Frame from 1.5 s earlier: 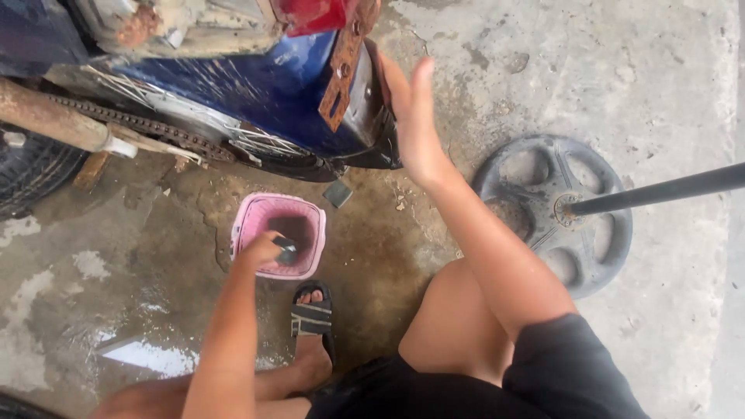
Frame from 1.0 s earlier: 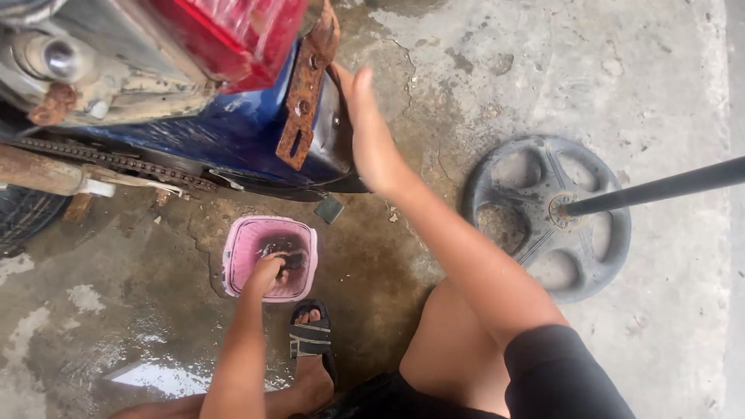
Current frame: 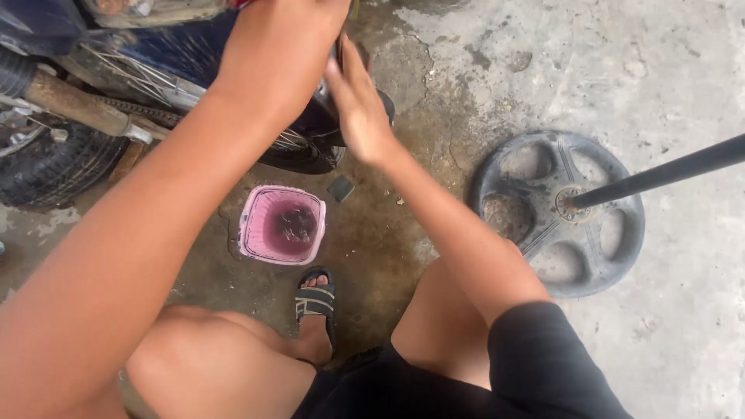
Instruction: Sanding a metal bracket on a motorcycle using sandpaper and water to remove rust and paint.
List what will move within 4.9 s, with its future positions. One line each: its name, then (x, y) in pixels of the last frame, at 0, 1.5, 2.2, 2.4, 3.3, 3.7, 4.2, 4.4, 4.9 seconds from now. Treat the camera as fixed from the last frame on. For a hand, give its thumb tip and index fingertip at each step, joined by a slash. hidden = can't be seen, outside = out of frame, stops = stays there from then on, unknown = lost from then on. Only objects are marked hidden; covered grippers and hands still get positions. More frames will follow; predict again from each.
left hand: (317, 26)/(332, 8) (289, 123)/(305, 122) (290, 125)/(307, 127) (288, 123)/(305, 124) (292, 120)/(309, 122) stops
right hand: (330, 60)/(345, 31) (373, 62)/(356, 38) (362, 56)/(353, 31) (353, 80)/(343, 48) (369, 49)/(340, 30) (343, 16)/(315, 40) (326, 72)/(332, 25) (305, 81)/(331, 19) (306, 62)/(333, 18)

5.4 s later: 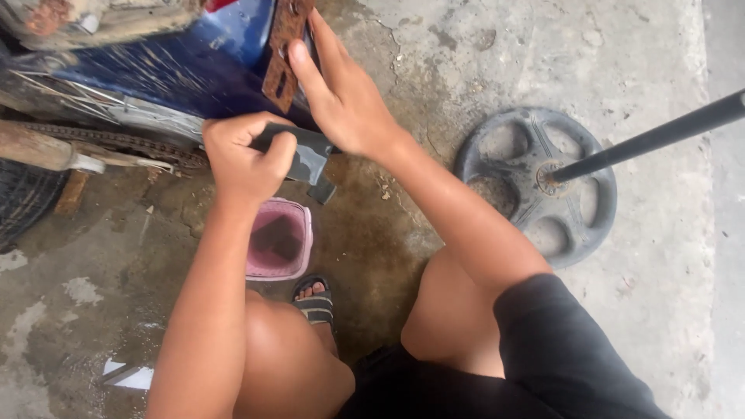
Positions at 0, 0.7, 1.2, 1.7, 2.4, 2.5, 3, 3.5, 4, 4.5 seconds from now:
dark grey sandpaper piece: (298, 152) (299, 153) (298, 154) (300, 159) (300, 156) (296, 142) (272, 140) (303, 153) (303, 159) (273, 143)
folded red sandpaper sheet: (328, 44) (330, 47) (348, 39) (353, 37) (345, 42) (346, 50) (345, 41) (343, 39) (346, 39) (342, 52)
left hand: (278, 135)/(296, 137) (279, 139)/(299, 136) (277, 142)/(298, 133) (299, 121)/(296, 141) (284, 138)/(300, 134) (299, 129)/(299, 138) (293, 112)/(258, 155) (283, 141)/(302, 136) (287, 141)/(302, 138) (300, 123)/(280, 162)
right hand: (298, 50)/(313, 6) (319, 99)/(321, 42) (326, 82)/(326, 32) (302, 124)/(321, 35) (294, 72)/(319, 9) (292, 147)/(317, 55) (291, 113)/(318, 27) (298, 60)/(316, 7) (296, 86)/(317, 13) (299, 129)/(312, 48)

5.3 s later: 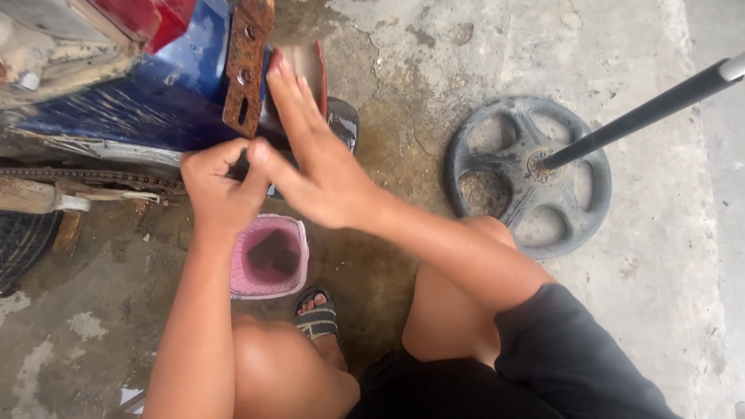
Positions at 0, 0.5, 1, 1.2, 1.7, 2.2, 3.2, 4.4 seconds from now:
dark grey sandpaper piece: (241, 166) (276, 176) (282, 173) (278, 174) (274, 179) (281, 176) (258, 199) (258, 209)
folded red sandpaper sheet: (299, 74) (297, 59) (299, 55) (299, 71) (348, 12) (315, 51) (309, 74) (310, 84)
left hand: (263, 143)/(242, 185) (256, 166)/(274, 159) (260, 158)/(277, 150) (259, 167)/(273, 157) (253, 164)/(273, 164) (257, 168)/(275, 157) (237, 193)/(252, 182) (241, 200)/(258, 190)
right hand: (257, 149)/(273, 69) (268, 83)/(270, 30) (276, 100)/(277, 43) (309, 93)/(302, 67) (349, 6)/(361, 7) (320, 63)/(315, 6) (296, 117)/(298, 73) (289, 148)/(302, 87)

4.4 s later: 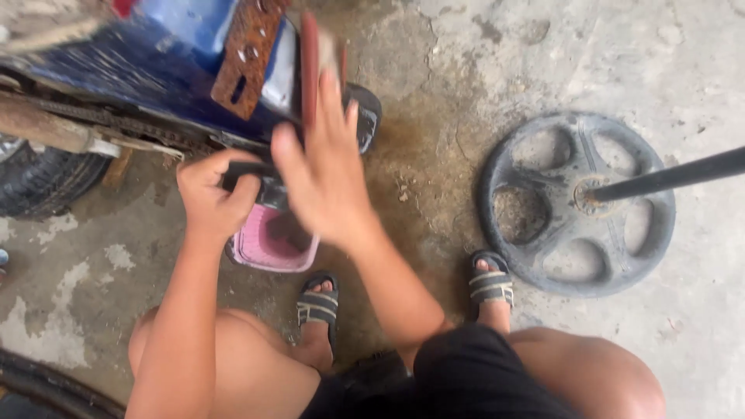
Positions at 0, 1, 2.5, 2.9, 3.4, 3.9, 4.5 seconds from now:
dark grey sandpaper piece: (261, 185) (236, 174) (263, 182) (270, 185) (266, 179) (275, 177) (281, 175)
folded red sandpaper sheet: (319, 65) (320, 86) (312, 91) (340, 58) (325, 67) (335, 63) (334, 54)
left hand: (246, 172)/(264, 166) (255, 158)/(262, 160) (249, 176)/(264, 164) (259, 176)/(271, 163) (248, 171)/(260, 154) (257, 172)/(270, 159) (266, 167)/(274, 153)
right hand: (281, 131)/(315, 67) (261, 159)/(308, 82) (299, 135)/(333, 85) (288, 90)/(344, 40) (265, 108)/(326, 42) (280, 91)/(344, 22) (321, 84)/(332, 127)

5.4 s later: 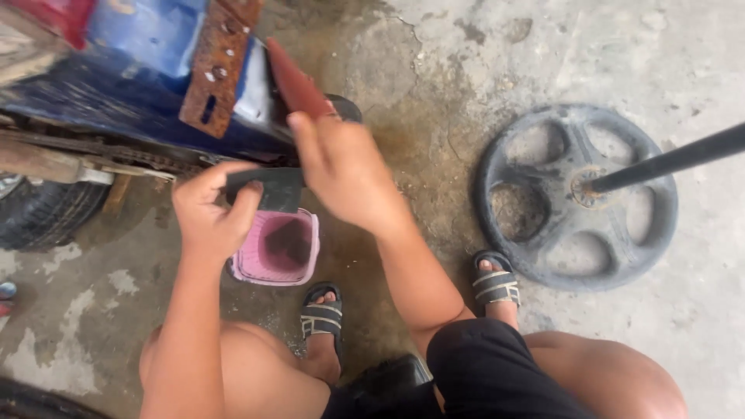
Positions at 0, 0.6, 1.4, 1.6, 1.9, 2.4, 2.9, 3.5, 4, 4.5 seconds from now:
dark grey sandpaper piece: (267, 189) (264, 186) (236, 189) (245, 188) (239, 187) (256, 184) (268, 188) (209, 255) (235, 182) (239, 177)
folded red sandpaper sheet: (298, 84) (323, 84) (286, 125) (294, 113) (278, 128) (302, 67) (303, 62) (312, 92) (305, 70) (302, 58)
left hand: (250, 181)/(259, 166) (249, 180)/(259, 168) (246, 184)/(257, 176) (249, 190)/(262, 176) (242, 189)/(255, 185) (240, 180)/(248, 165) (252, 187)/(259, 171) (188, 257)/(199, 237) (223, 181)/(231, 167) (228, 183)/(233, 171)
right hand: (304, 101)/(308, 75) (323, 131)/(325, 139) (257, 171)/(285, 117) (264, 137)/(269, 76) (260, 159)/(290, 102) (283, 75)/(291, 26) (302, 71)/(290, 40) (288, 85)/(288, 71) (291, 86)/(296, 56) (291, 77)/(276, 33)

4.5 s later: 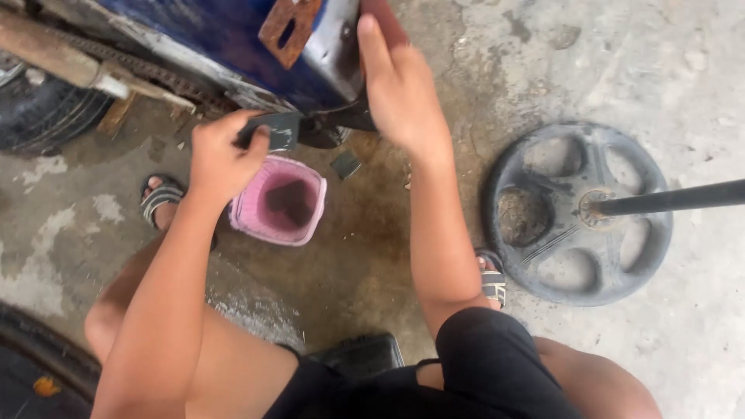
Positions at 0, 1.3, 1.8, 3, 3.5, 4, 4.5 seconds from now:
dark grey sandpaper piece: (274, 130) (278, 126) (283, 108) (270, 120) (260, 117) (264, 115) (259, 124)
folded red sandpaper sheet: (385, 20) (380, 32) (388, 36) (395, 57) (387, 55) (378, 67) (383, 58)
left hand: (261, 134)/(268, 123) (264, 125)/(266, 108) (263, 123)/(260, 100) (256, 137)/(250, 105) (248, 137)/(238, 105) (251, 132)/(243, 100) (246, 137)/(241, 106)
right hand: (373, 36)/outside (370, 43)/(359, 13) (371, 46)/(363, 7) (371, 48)/(369, 71) (367, 48)/(361, 67) (354, 69)/(349, 113) (343, 68)/(382, 22)

